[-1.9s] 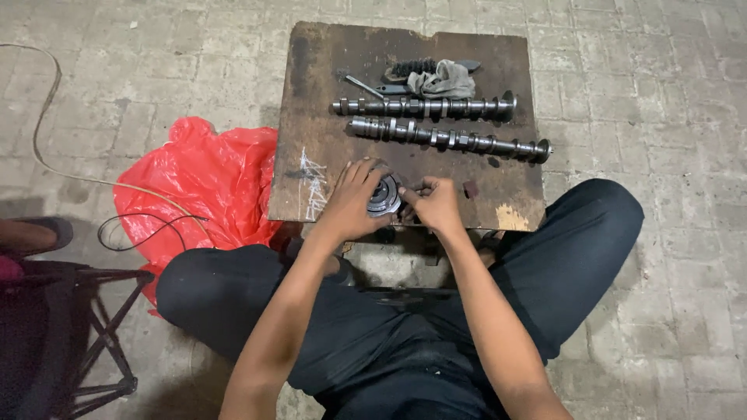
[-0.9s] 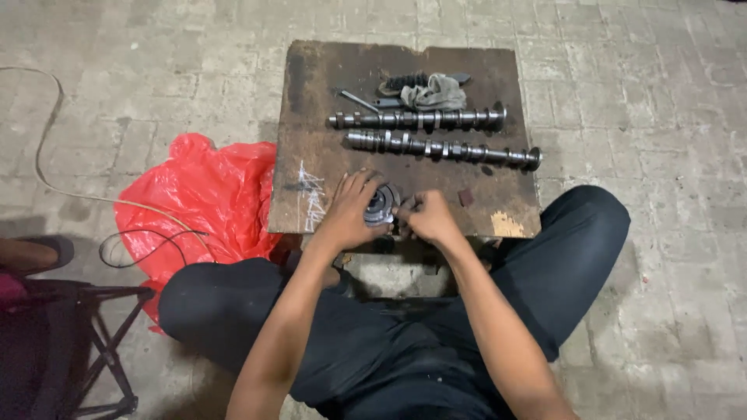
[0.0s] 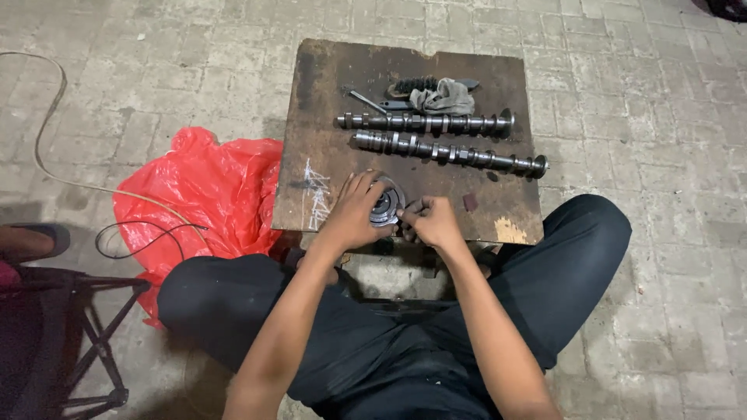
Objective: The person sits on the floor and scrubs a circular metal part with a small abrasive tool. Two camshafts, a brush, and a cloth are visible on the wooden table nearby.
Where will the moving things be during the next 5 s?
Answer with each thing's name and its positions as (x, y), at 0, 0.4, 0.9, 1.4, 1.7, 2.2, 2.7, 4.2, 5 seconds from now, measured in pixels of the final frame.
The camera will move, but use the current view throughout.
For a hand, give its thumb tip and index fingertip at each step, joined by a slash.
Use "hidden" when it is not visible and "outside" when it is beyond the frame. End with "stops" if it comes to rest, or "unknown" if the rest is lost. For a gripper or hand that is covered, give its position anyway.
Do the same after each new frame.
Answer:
right hand: (402, 214)/(407, 219) (401, 215)/(405, 222) (401, 213)/(407, 220) (406, 209)/(409, 214) (412, 225)/(412, 225) (408, 223)/(407, 219) (404, 218)/(410, 220) (407, 205)/(411, 206) (404, 214)/(408, 215)

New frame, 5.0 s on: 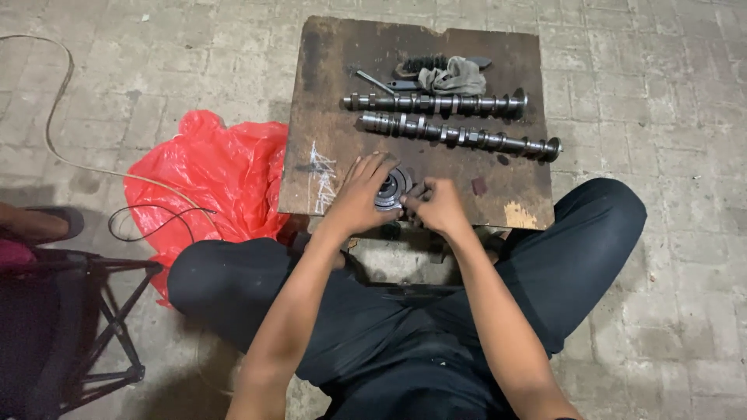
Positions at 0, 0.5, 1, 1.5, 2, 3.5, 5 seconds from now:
small dark abrasive piece: (411, 197) (412, 196) (414, 184) (415, 179) (415, 183) (414, 181) (412, 191)
right hand: (410, 199)/(413, 199) (409, 195)/(416, 201) (413, 185)/(418, 191) (411, 179)/(418, 186) (410, 182)/(418, 191) (411, 183)/(418, 188) (412, 190)/(416, 197)

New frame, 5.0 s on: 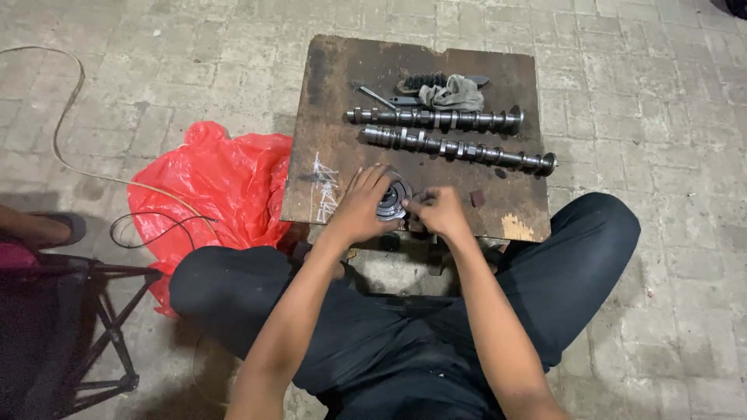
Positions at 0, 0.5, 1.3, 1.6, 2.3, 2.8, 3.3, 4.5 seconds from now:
right hand: (411, 202)/(415, 209) (409, 202)/(420, 218) (406, 201)/(419, 213) (403, 208)/(417, 217) (414, 209)/(421, 219) (415, 204)/(413, 207) (417, 200)/(415, 203) (415, 218)/(412, 218)

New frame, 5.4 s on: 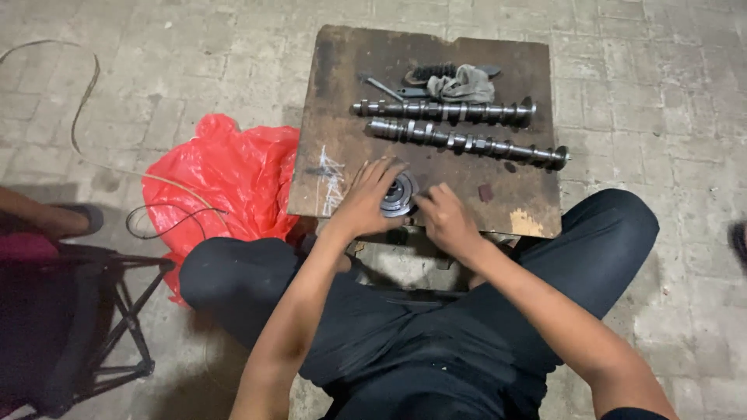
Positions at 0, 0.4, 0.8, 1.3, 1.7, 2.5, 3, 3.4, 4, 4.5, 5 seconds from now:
circular metal gear part: (394, 192) (398, 192) (410, 188) (428, 181) stops
small dark abrasive piece: (418, 198) (465, 189) (494, 148) (478, 176) (472, 167) (468, 172) (460, 173) (462, 179) (460, 172) (458, 182) (456, 181)
left hand: (409, 223)/(403, 168) (412, 221)/(402, 153) (419, 218)/(422, 162) (425, 215)/(439, 155) (430, 213)/(438, 158) (438, 206)/(432, 165) (438, 205)/(433, 166) (441, 207)/(435, 163) (440, 204)/(417, 156) (442, 206)/(423, 154) (444, 206)/(423, 154)
right hand: (422, 202)/(417, 203) (468, 191)/(466, 187) (489, 160)/(496, 146) (472, 191)/(465, 170) (466, 180)/(471, 162) (462, 184)/(464, 175) (461, 180)/(463, 178) (459, 189)/(461, 185) (459, 183)/(452, 173) (459, 189)/(456, 185) (459, 188)/(453, 184)

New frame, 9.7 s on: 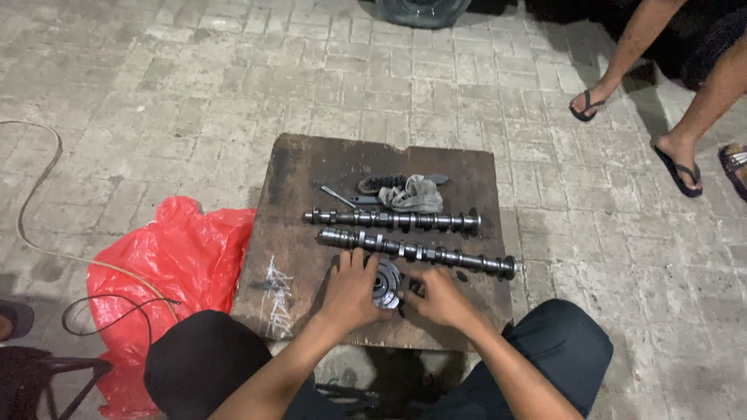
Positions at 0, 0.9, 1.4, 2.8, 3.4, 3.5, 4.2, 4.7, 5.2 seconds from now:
right hand: (405, 300)/(407, 282) (397, 305)/(402, 280) (405, 299)/(410, 274) (405, 305)/(407, 284) (413, 299)/(411, 290) (411, 299)/(410, 289) (410, 295)/(413, 296) (409, 288)/(412, 288) (410, 284)/(414, 284)

